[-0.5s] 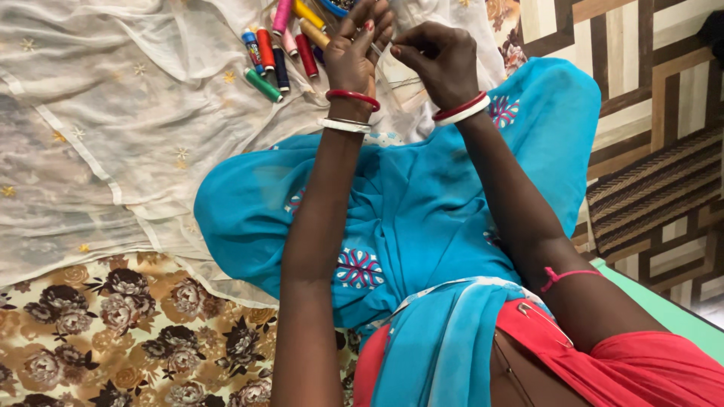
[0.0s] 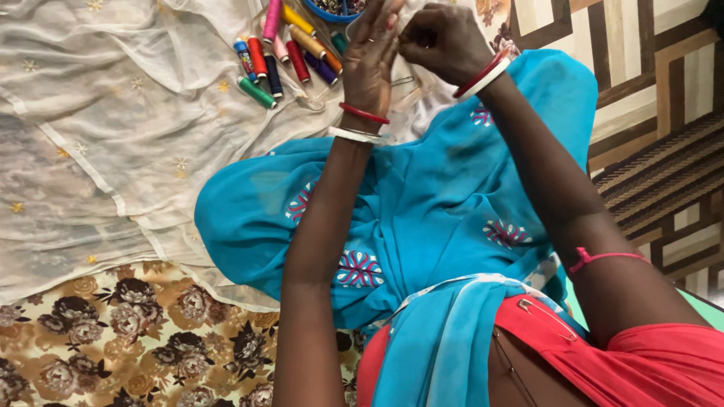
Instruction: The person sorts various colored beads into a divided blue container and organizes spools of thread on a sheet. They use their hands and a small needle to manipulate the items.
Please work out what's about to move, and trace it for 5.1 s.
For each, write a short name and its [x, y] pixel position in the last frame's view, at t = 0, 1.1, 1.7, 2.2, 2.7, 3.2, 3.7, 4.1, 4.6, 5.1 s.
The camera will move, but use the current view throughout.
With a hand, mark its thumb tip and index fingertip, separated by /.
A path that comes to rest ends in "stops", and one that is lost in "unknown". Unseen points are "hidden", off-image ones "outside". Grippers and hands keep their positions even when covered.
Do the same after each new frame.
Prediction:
tan-gold thread spool: [307, 42] [307, 42] [307, 42] [307, 42] [316, 15] [334, 10] [333, 8] [350, 9] [354, 9] [353, 34]
left hand: [385, 32]/[377, 1] [367, 40]/[346, 18] [359, 41]/[349, 22] [365, 31]/[351, 13] outside [329, 11]/outside [330, 10]/outside [331, 9]/[326, 11] [339, 11]/outside [332, 26]/[349, 20]
right hand: [403, 49]/[408, 39] [409, 91]/[412, 86] [411, 89]/[414, 87] [411, 81]/[404, 79] [320, 27]/[325, 16] [352, 22]/[348, 2] outside [365, 38]/[356, 36] [370, 37]/[365, 40] outside/[404, 2]

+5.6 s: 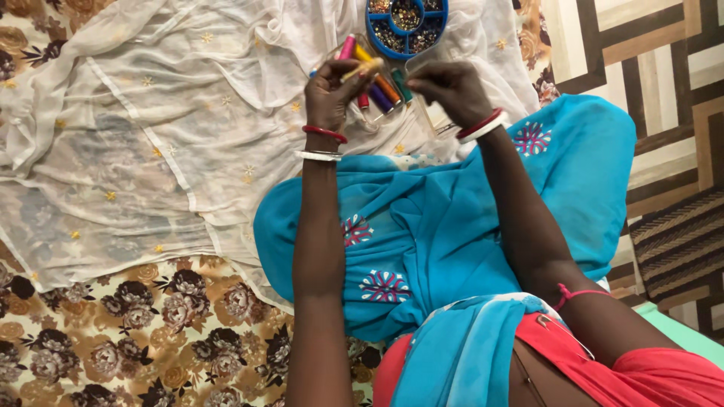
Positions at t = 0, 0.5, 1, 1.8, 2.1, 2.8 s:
tan-gold thread spool: [362, 70] [357, 63] [400, 68] [367, 80] [361, 75] [402, 65]
left hand: [360, 70]/[360, 62] [349, 63]/[348, 55] [389, 69]/[389, 68] [358, 45]/[378, 65] [359, 52]/[374, 46] [387, 74]/[392, 61]
right hand: [411, 88]/[409, 85] [474, 49]/[480, 48] [410, 87]/[403, 75] [452, 53]/[449, 55] [487, 45]/[496, 41] [410, 70]/[405, 50]

